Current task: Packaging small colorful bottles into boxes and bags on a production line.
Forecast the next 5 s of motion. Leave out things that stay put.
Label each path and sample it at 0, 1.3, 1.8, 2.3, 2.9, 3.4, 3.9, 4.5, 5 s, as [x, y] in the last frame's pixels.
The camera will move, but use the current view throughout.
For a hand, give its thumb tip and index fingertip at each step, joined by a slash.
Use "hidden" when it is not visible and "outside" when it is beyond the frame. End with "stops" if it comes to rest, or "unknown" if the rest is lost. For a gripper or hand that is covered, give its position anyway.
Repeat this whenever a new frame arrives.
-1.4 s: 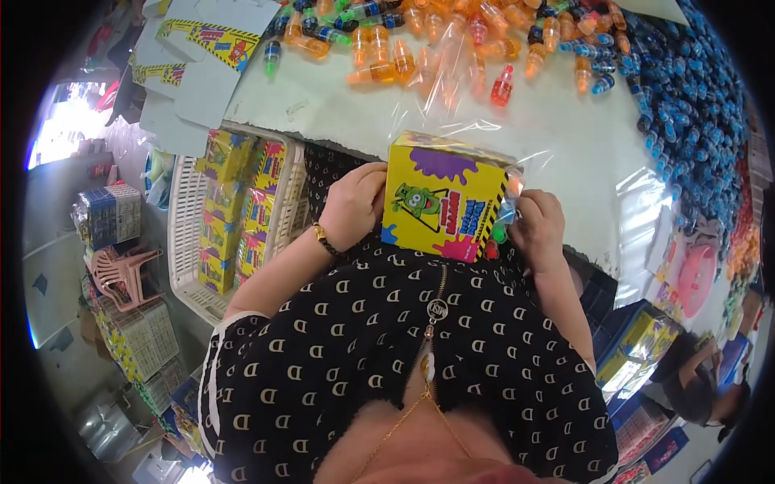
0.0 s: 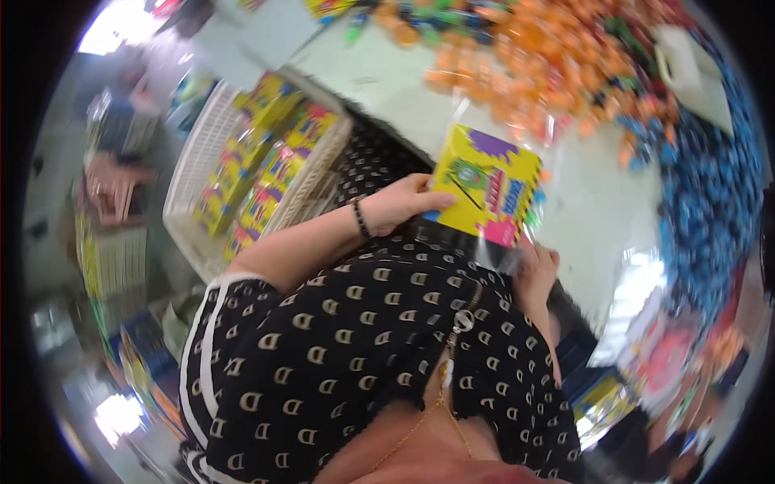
yellow printed box in clear plastic bag: [484, 186] [237, 136] [275, 94] stops
white and yellow folding cardboard box: outside outside outside outside [503, 93] [522, 137] [505, 167] [495, 176] [520, 178]
left hand: [454, 199]/[455, 196] [248, 133]/[259, 132] [292, 29]/[284, 31] outside [481, 175]/[484, 159] [463, 58]/[468, 48] [478, 156]/[472, 107] [479, 144]/[489, 104] [524, 194]/[556, 142]
right hand: [519, 259]/[519, 249] [515, 234]/[516, 228] [510, 233]/[513, 228] [501, 229]/[504, 224] [547, 141]/[580, 123] [544, 188]/[540, 163] [564, 202]/[582, 180] [511, 193]/[535, 143] [519, 209]/[580, 154]

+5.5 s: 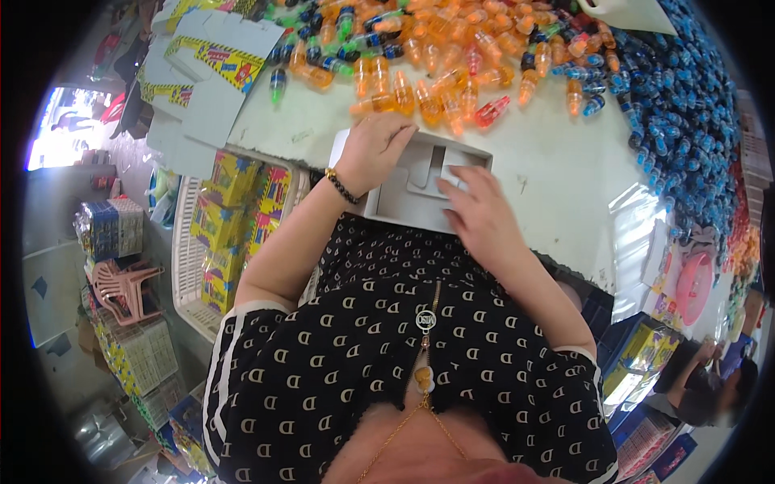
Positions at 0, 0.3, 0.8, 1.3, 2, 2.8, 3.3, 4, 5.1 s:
white and yellow folding cardboard box: [418, 179] [430, 180] [440, 156] [442, 123] [443, 110] [453, 129] [462, 131] [448, 145] [452, 159]
white plastic jug scoop: [627, 12] [627, 12] [627, 12] outside outside [568, 3] [654, 37] [616, 14] [616, 14]
left hand: [412, 134]/[413, 127] [417, 136]/[416, 132] [422, 139]/[424, 131] [417, 131]/[420, 118] [415, 123]/[417, 110] [417, 113]/[418, 105] [416, 109]/[417, 99] [402, 100]/[402, 93] [432, 125]/[430, 116]
right hand: [456, 210]/[446, 173] [449, 192]/[437, 171] [590, 13]/[584, 14] outside outside [641, 38]/[632, 9] [684, 82]/[687, 81] [618, 163]/[647, 153] [552, 90]/[573, 79]

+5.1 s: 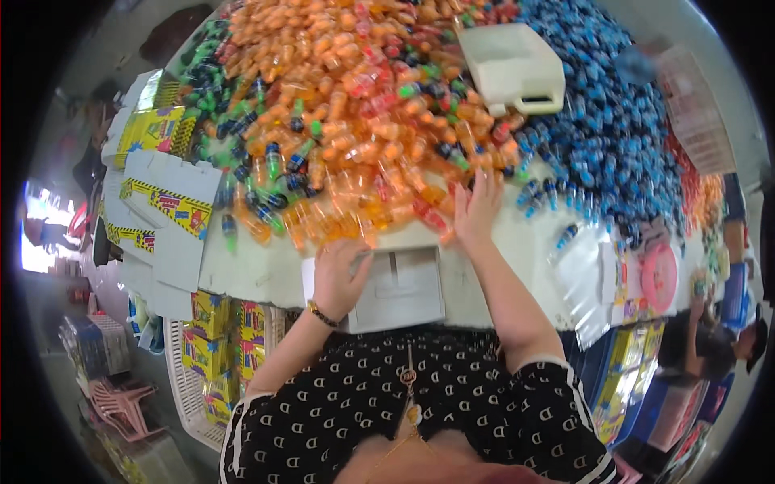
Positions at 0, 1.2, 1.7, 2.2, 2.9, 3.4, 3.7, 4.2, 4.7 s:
white and yellow folding cardboard box: [390, 288] [390, 278] [391, 274] [391, 272] [389, 278] [392, 271] [393, 266] [396, 264] [400, 256]
white plastic jug scoop: [515, 69] [515, 69] [515, 69] [515, 69] [498, 67] [504, 20] [484, 22] [456, 21] [439, 26]
left hand: [367, 255]/[363, 247] [371, 253]/[370, 243] [369, 258]/[369, 245] [373, 255]/[374, 243] [373, 253]/[373, 241] [375, 255]/[375, 242] [377, 256]/[377, 242] [379, 257]/[380, 240] [381, 250]/[384, 234]
right hand: [466, 178]/[483, 159] [433, 116]/[429, 93] [480, 73]/[478, 65] [438, 94]/[442, 79] [534, 96]/[549, 99] [540, 20]/[547, 17] [519, 14]/[522, 8] [491, 26]/[495, 23] [480, 34]/[476, 29]

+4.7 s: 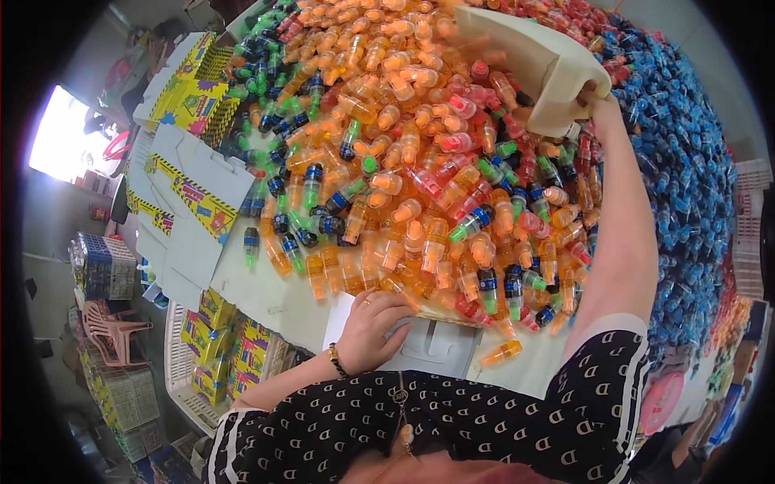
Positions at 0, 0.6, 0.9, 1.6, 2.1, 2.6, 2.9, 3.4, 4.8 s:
white and yellow folding cardboard box: [421, 341] [419, 351] [420, 348] [424, 348] [412, 348] [408, 386] [408, 383] stops
white plastic jug scoop: [539, 68] [584, 129] [596, 154] [588, 88] [580, 123] [580, 123] [580, 123] [580, 123] hidden
small red bottle: hidden hidden hidden hidden hidden [422, 227] [425, 214] [532, 298] [529, 323]
left hand: [403, 328]/[411, 313] [407, 318]/[411, 307] [409, 314]/[412, 303] [421, 314]/[419, 305] [406, 312]/[407, 301] [401, 361]/[402, 348] [404, 359]/[407, 345] [404, 360]/[405, 343] [436, 309]/[452, 298]
right hand: [581, 92]/[578, 83] [631, 145]/[627, 131] [652, 165]/[648, 147] [614, 120]/[605, 113] [567, 235]/[576, 204] [524, 254]/[531, 225] [426, 214]/[439, 191] [521, 303]/[545, 285] [539, 334]/[539, 322]

